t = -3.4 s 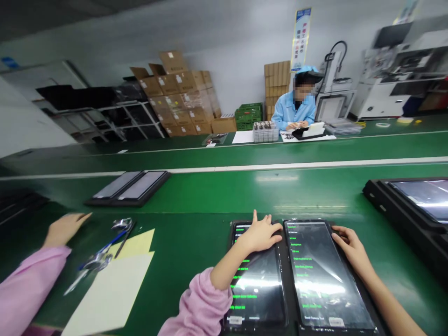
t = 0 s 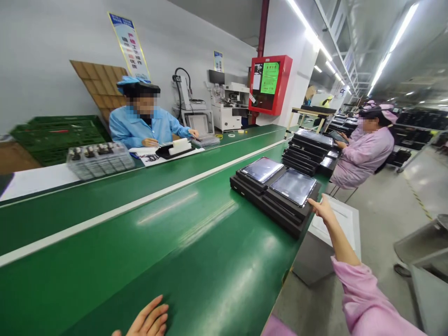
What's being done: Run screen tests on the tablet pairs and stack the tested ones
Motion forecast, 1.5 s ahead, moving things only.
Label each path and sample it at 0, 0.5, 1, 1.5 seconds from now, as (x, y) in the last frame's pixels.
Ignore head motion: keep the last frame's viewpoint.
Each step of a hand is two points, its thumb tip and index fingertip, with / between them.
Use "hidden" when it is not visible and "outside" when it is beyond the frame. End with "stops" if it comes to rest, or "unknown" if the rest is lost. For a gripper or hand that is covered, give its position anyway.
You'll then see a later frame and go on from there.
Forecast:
right hand: (307, 198)/(319, 192) (213, 276)/(198, 263) (198, 270)/(196, 253) (199, 271)/(201, 250)

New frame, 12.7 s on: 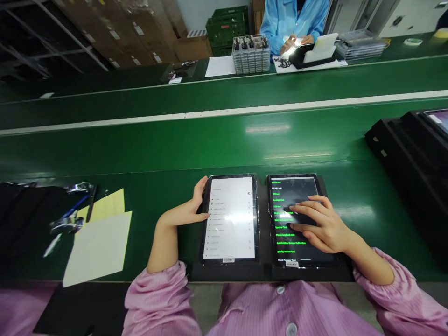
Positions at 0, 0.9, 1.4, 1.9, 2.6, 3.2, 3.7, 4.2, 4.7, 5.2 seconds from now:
left hand: (214, 213)/(205, 175) (212, 226)/(206, 178) (215, 218)/(205, 176) (213, 197)/(199, 171) (259, 204)/(263, 174) (254, 213)/(263, 188) (237, 193)/(240, 184) (253, 173)/(257, 170) (259, 176)/(257, 183) (254, 165)/(250, 176)
right hand: (305, 229)/(291, 227) (304, 231)/(288, 224) (308, 228)/(291, 219) (301, 216)/(289, 213) (315, 179)/(299, 175) (324, 179)/(304, 186) (322, 184)/(304, 185) unknown

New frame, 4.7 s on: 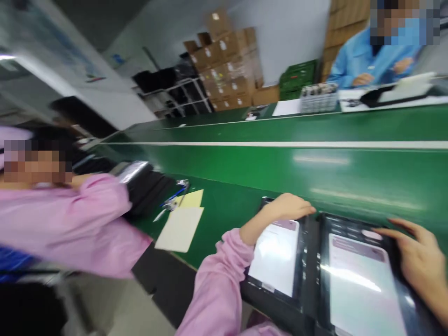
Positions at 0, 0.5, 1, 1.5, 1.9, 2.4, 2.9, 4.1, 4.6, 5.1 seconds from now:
left hand: (314, 209)/(309, 216) (314, 197)/(305, 207) (321, 226)/(327, 217) (295, 205)/(297, 205) (292, 204)/(296, 203) (289, 200)/(301, 200) (285, 237)/(308, 201) (291, 229)/(305, 223) (292, 230)/(304, 222) (282, 209)/(284, 195)

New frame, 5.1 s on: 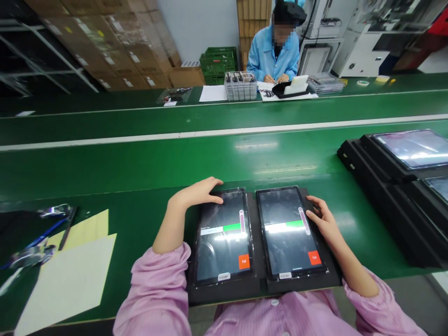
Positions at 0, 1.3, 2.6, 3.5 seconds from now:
black foam tray with two tablets: (256, 236) (256, 236) (257, 241) (250, 226)
left hand: (223, 200)/(224, 185) (220, 200)/(217, 186) (199, 214)/(198, 192) (197, 267)/(199, 204)
right hand: (306, 209)/(306, 198) (306, 209)/(308, 196) (313, 205)/(313, 195) (266, 269)/(261, 252)

